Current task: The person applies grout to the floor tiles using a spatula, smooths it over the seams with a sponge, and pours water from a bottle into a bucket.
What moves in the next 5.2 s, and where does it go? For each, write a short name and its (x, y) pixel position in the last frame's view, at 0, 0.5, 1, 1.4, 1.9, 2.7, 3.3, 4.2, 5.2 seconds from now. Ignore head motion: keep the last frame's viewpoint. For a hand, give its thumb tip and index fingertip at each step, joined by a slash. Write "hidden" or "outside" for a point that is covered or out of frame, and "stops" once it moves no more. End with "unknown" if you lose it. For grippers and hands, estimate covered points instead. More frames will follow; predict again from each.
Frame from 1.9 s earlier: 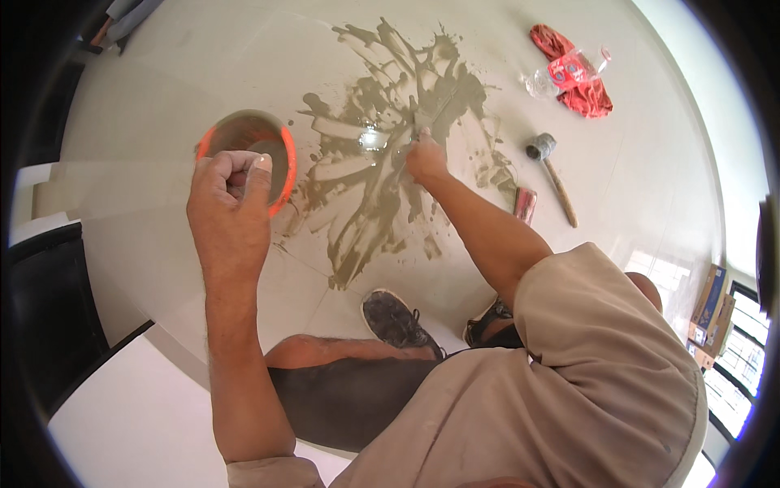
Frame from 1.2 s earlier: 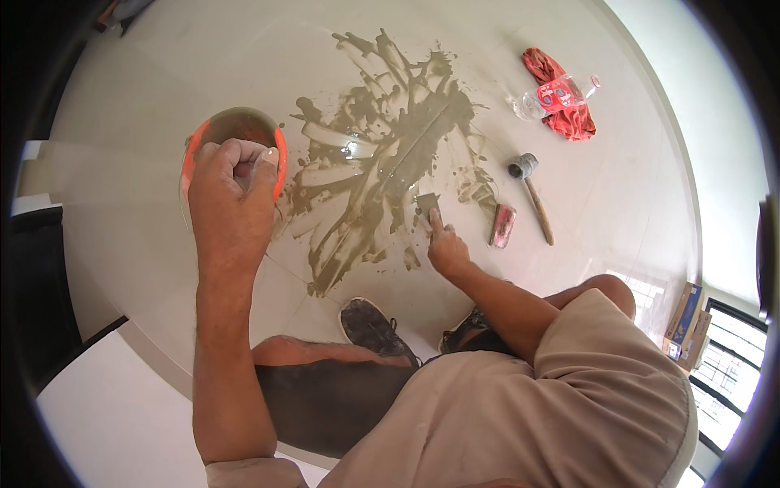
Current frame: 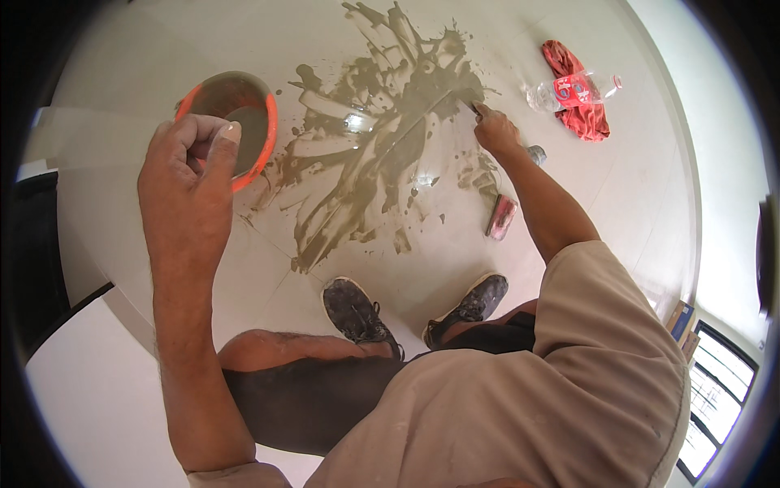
metal putty knife: (472, 104) (442, 160) (374, 188) (379, 97) (449, 74) (423, 77) (453, 106) (461, 146) (493, 136)
left hand: (229, 128)/(221, 132) (230, 126)/(224, 135) (258, 115)/(252, 118) (232, 127)/(225, 131) (229, 117)/(223, 122) (215, 113)/(207, 112) (223, 115)/(214, 111) stops
right hand: (477, 118)/(471, 104) (448, 181)/(445, 161) (378, 220)/(379, 187) (374, 122)/(383, 99) (465, 78)/(453, 74) (441, 80)/(425, 77) (466, 112)/(454, 104) (471, 164)/(464, 146) (498, 147)/(493, 134)

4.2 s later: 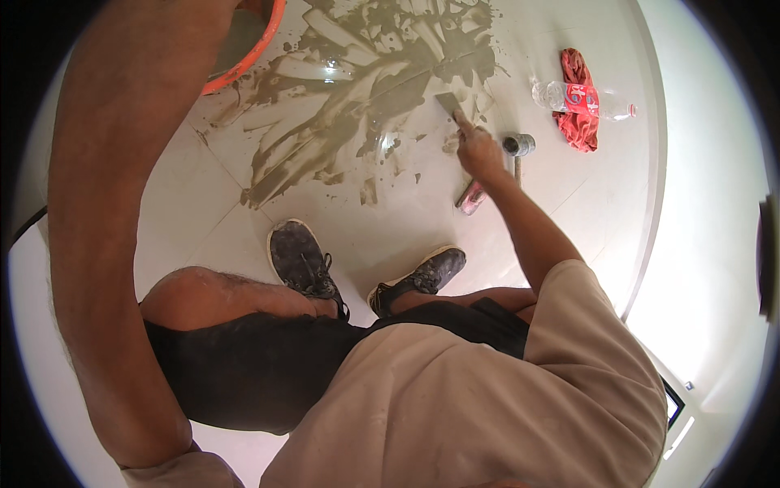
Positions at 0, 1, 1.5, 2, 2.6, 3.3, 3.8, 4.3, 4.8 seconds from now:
metal putty knife: (455, 111) (488, 112) (498, 87) (459, 56) (434, 41) (423, 99) (423, 114) (429, 132) (447, 123)
left hand: outside outside outside outside/(202, 6) outside outside/(190, 5) outside outside outside
right hand: (460, 132)/(457, 112) (490, 124)/(488, 110) (513, 100)/(504, 83) (471, 70)/(459, 57) (446, 66)/(437, 53) (435, 117)/(424, 100) (421, 140)/(421, 116) (429, 152)/(429, 132) (450, 139)/(447, 122)

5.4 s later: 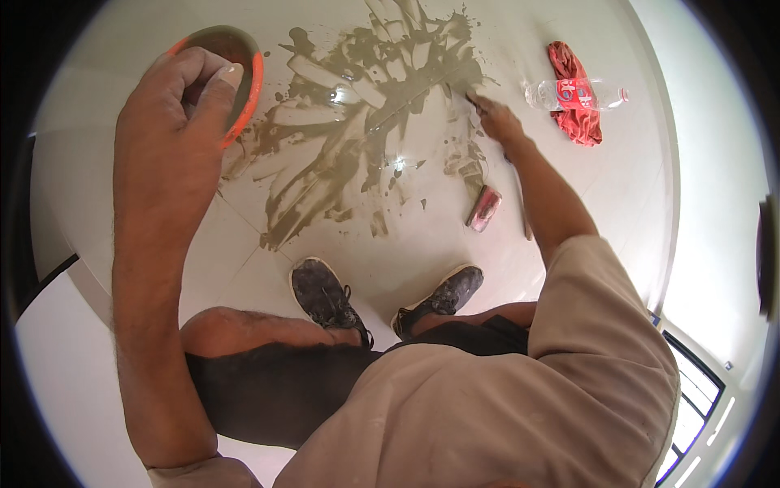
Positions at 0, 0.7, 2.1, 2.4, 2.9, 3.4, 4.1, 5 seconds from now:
metal putty knife: (469, 95) (473, 103) (432, 74) (466, 111) (425, 168) (387, 106) (350, 62) (141, 367)
pink sponge float: (484, 209) (484, 209) (484, 209) (484, 209) (484, 209) (481, 217) (466, 214) (439, 71)
left hand: (227, 71)/(223, 85) (243, 75)/(232, 84) (204, 54)/(197, 69) (181, 127)/(187, 138) (428, 145)/(436, 166) (408, 110)/(388, 136) (388, 65)/(363, 112) (170, 337)/(194, 350)
right hand: (480, 109)/(471, 96) (480, 118)/(479, 104) (445, 80)/(430, 71) (482, 128)/(478, 111) (441, 178)/(433, 166) (495, 216)/(482, 208) (472, 226)/(471, 222) (434, 68)/(431, 82)

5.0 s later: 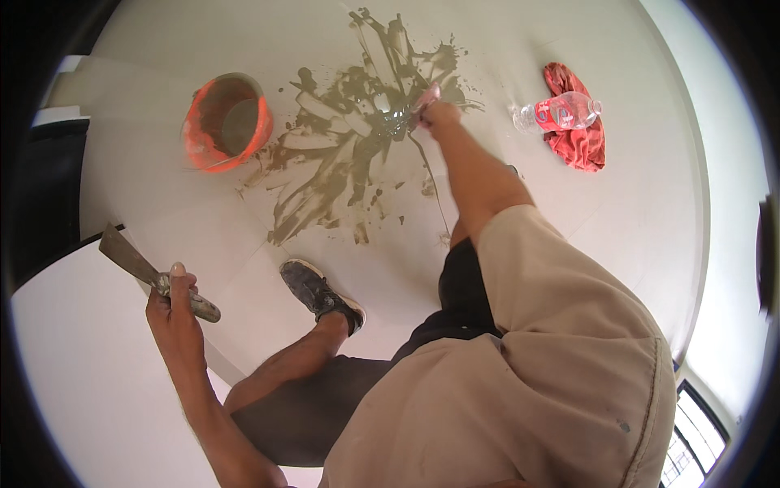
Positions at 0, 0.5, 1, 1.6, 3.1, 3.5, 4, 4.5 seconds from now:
metal putty knife: (156, 278) (152, 343) (169, 312) (164, 288) (153, 297) stops
pink sponge float: (425, 102) (449, 99) (430, 75) (379, 33) (362, 72) (343, 64) (319, 79) (293, 132)
left hand: (176, 264)/(189, 281) (160, 330)/(175, 347) (179, 297)/(191, 318) (177, 273)/(190, 299) (165, 279)/(181, 304) (164, 274)/(180, 302) (163, 280)/(180, 306) (165, 280)/(182, 309)
right hand: (426, 99)/(424, 112) (460, 96)/(464, 97) (444, 70)/(444, 68) (381, 27)/(381, 27) (371, 61)/(370, 60) (353, 59)/(354, 57) (331, 73)/(330, 69) (310, 130)/(301, 132)

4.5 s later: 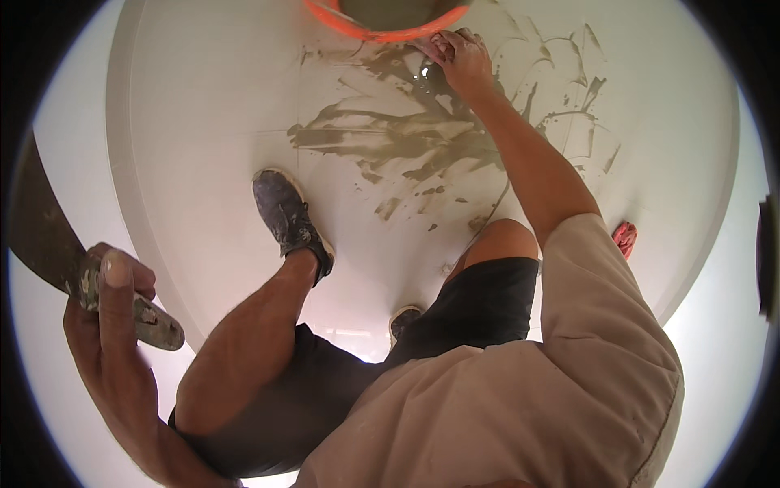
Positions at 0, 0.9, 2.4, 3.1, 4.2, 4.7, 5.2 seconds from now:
metal putty knife: (85, 278) (118, 271) (120, 265) hidden (671, 74) (668, 80) (668, 93)
pink sponge float: (431, 50) (317, 134) (518, 146) (350, 118) (449, 152) (472, 197) (522, 163)
left hand: (114, 252)/(136, 289) (138, 250)/(157, 282) (199, 274)/(177, 245) unknown
right hand: (440, 58)/(428, 49) (319, 142)/(319, 131) (530, 143)/(527, 134) (348, 122)/(355, 118) (439, 162)/(447, 146) (475, 205)/(468, 203) (527, 170)/(517, 167)

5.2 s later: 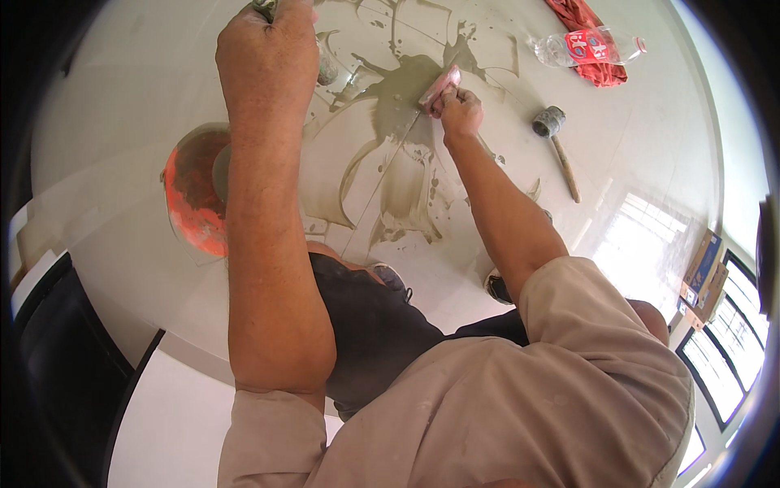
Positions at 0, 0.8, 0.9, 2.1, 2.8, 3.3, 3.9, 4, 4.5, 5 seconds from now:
metal putty knife: (268, 12) (329, 67) (333, 66) (348, 67) (344, 70) (353, 68) (327, 80) (314, 85) (347, 74) (345, 73)
pink sponge float: (440, 88) (454, 68) (450, 76) (462, 72) (396, 167) (365, 180) (338, 105) (373, 73) (461, 37) (471, 55)
left hand: outside/(298, 21) outside/(311, 24) outside/(305, 26) outside/(329, 15) outside/(317, 19) outside/(328, 17) outside/(295, 27) outside/(294, 30) outside/(323, 25) outside/(324, 22)
right hand: (448, 86)/(444, 94) (465, 63)/(464, 64) (457, 75)/(455, 75) (472, 69)/(459, 70) (406, 159)/(401, 163) (366, 189)/(367, 181) (331, 104)/(338, 102) (373, 74)/(378, 76) (470, 30)/(473, 25) (470, 58)/(466, 53)

